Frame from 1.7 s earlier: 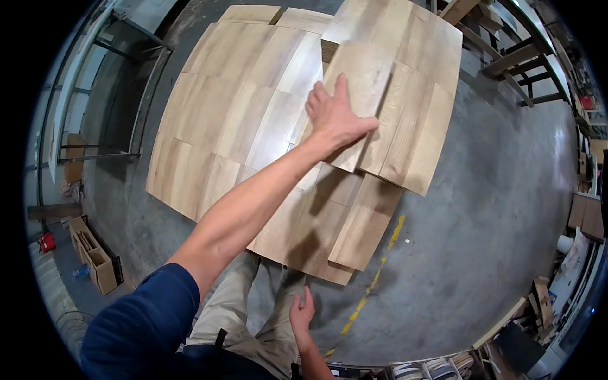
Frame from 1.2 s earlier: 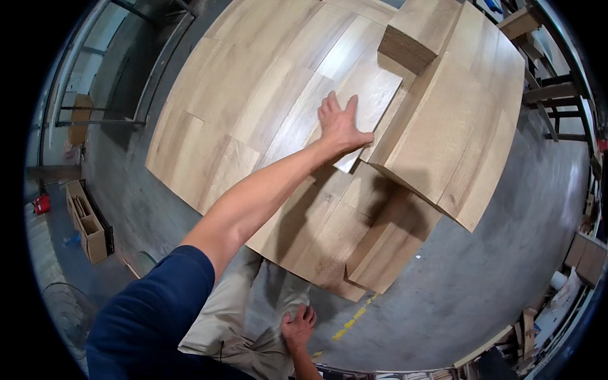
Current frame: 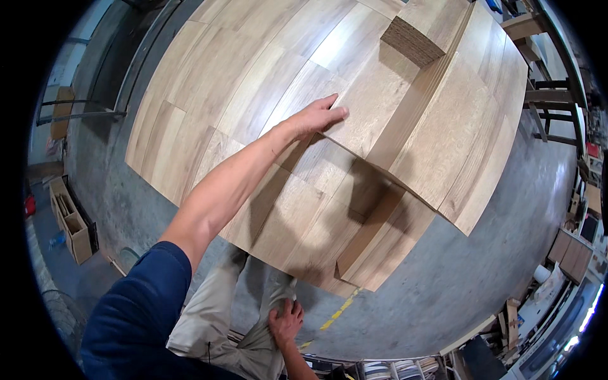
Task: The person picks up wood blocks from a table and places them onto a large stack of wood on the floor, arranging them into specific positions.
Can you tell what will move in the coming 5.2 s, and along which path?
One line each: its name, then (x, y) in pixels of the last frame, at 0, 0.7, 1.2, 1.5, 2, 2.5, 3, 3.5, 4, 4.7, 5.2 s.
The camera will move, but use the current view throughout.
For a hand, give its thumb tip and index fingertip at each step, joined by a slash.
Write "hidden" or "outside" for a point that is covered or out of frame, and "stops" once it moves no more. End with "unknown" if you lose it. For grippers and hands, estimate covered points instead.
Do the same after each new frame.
left hand: (348, 111)/(340, 102) (273, 100)/(291, 110) (171, 263)/(174, 269) (184, 296)/(188, 300) (148, 276)/(153, 275) (89, 211)/(95, 210) (62, 106)/(66, 106) unknown
right hand: (275, 312)/(288, 300) (275, 311)/(288, 300) (254, 314)/(264, 304) (271, 299)/(275, 296) (235, 236)/(240, 246) (148, 185)/(150, 195) (125, 65)/(127, 69) outside unknown

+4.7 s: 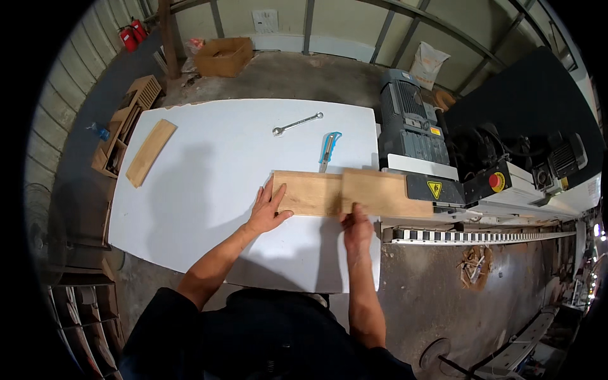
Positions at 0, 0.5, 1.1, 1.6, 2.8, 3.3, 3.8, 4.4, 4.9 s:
stack of wood boards: (310, 194) (319, 199) (320, 201) (318, 200) (318, 191) (311, 209) (292, 211) (309, 211) (309, 206)
blue utility knife: (329, 151) (329, 151) (331, 147) (325, 146) (317, 146) stops
small wood board: (385, 194) (318, 197) (320, 199) (319, 197) (317, 191) (309, 209) hidden hidden hidden
small wood board: hidden hidden hidden hidden (419, 192) (398, 184) (343, 204) (308, 209) (311, 206)
left hand: (290, 213)/(283, 185) (291, 205)/(275, 181) (327, 165)/(323, 157) (309, 156)/(310, 147) (278, 212)/(275, 185) (271, 226)/(266, 202) (299, 220)/(301, 206) (263, 207)/(256, 192) (274, 201)/(271, 193)
right hand: (359, 205)/(353, 206) (367, 223)/(370, 220) (354, 215)/(368, 210) (355, 217)/(371, 211) (353, 216)/(359, 211) (366, 207)/(368, 207) (320, 223)/(315, 222) (351, 239)/(346, 246) (356, 220)/(356, 221)

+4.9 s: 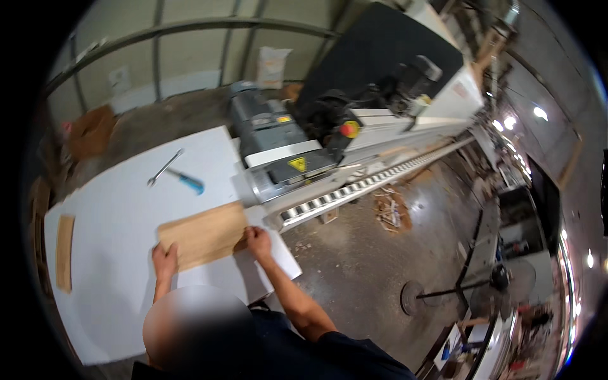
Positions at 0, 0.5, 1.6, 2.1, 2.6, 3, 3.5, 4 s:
small wood board: hidden hidden (326, 174) (280, 178) (258, 193) (218, 224) (207, 237) (209, 229)
left hand: (173, 247)/(168, 241) (169, 245)/(165, 242) (193, 237)/(180, 220) (189, 237)/(177, 220) (189, 232)/(178, 214) (182, 241)/(183, 227) (170, 249)/(170, 246) (182, 239)/(181, 244)
right hand: (247, 228)/(249, 230) (242, 228)/(243, 230) (248, 232)/(250, 231) (263, 193)/(258, 205) (235, 209)/(236, 215) (243, 219)/(240, 224) (255, 232)/(260, 234) (257, 225)/(254, 225)

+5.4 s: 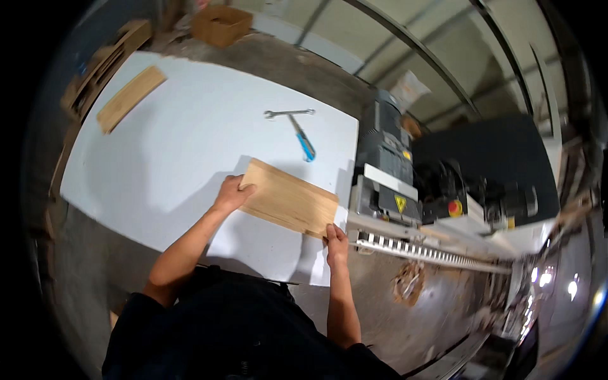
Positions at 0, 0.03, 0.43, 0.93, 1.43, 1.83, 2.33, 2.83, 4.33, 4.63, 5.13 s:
small wood board: hidden hidden hidden (386, 205) (369, 193) (336, 204) (295, 197) (285, 196) stops
left hand: (254, 187)/(253, 184) (254, 188)/(252, 184) (249, 184)/(247, 183) (243, 181)/(244, 178) (239, 170)/(236, 160) (275, 195)/(279, 188) (249, 185)/(247, 174) (246, 184)/(245, 186) stops
right hand: (332, 226)/(329, 225) (332, 226)/(329, 226) (354, 215)/(348, 215) (364, 205)/(350, 208) (352, 197)/(349, 201) (302, 205)/(296, 208) (310, 221)/(299, 225) (329, 221)/(321, 226) (322, 222)/(318, 221) (325, 222)/(321, 221) (369, 212)/(355, 214)

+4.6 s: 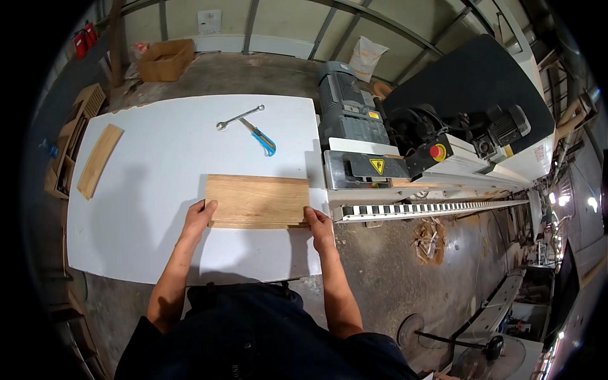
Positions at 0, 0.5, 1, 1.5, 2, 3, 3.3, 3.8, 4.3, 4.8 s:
small wood board: hidden (380, 178) (350, 171) (279, 200) (258, 202) hidden hidden hidden hidden hidden
left hand: (216, 203)/(218, 204) (217, 202)/(219, 203) (220, 202)/(221, 203) (235, 210)/(214, 192) (226, 203)/(217, 195) (216, 222)/(198, 187) (218, 221)/(199, 184) (215, 219)/(200, 186) (209, 222)/(197, 186) (205, 226)/(199, 189)
right hand: (308, 208)/(306, 208) (350, 184)/(337, 190) (340, 179)/(334, 185) (271, 221)/(266, 223) (302, 199)/(303, 205) (291, 228)/(310, 194) (290, 228)/(310, 196) (289, 228)/(308, 197) (286, 230)/(308, 198) (296, 227)/(305, 192)

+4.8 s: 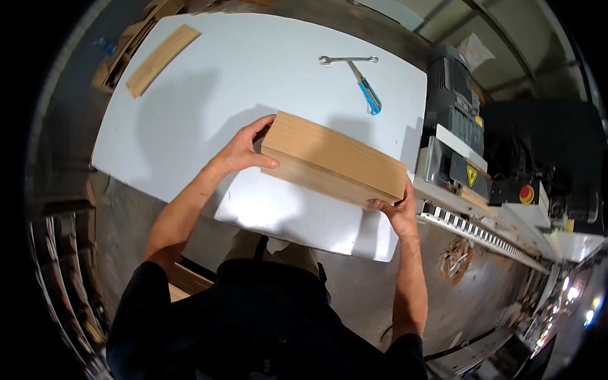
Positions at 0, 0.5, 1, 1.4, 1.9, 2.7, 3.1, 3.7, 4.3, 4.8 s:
stack of wood boards: (333, 161) (231, 228) (171, 290) (159, 303) (164, 309) (162, 328) (172, 343) (195, 366) (197, 367) (211, 374)
left hand: (275, 164)/(280, 119) (178, 257)/(179, 234) (171, 328)/(170, 312) (175, 334)/(179, 326) (190, 331)/(195, 326) (183, 341)/(185, 337) (191, 358)/(194, 356) (211, 378)/(214, 376) stops
right hand: (373, 202)/(396, 169) (286, 189)/(279, 164) (141, 224)/(156, 232) (117, 260)/(130, 261) (129, 292)/(135, 289) (137, 322)/(141, 318) (153, 340)/(155, 338) (176, 360)/(179, 357) (179, 362)/(182, 358) (193, 372)/(196, 367)

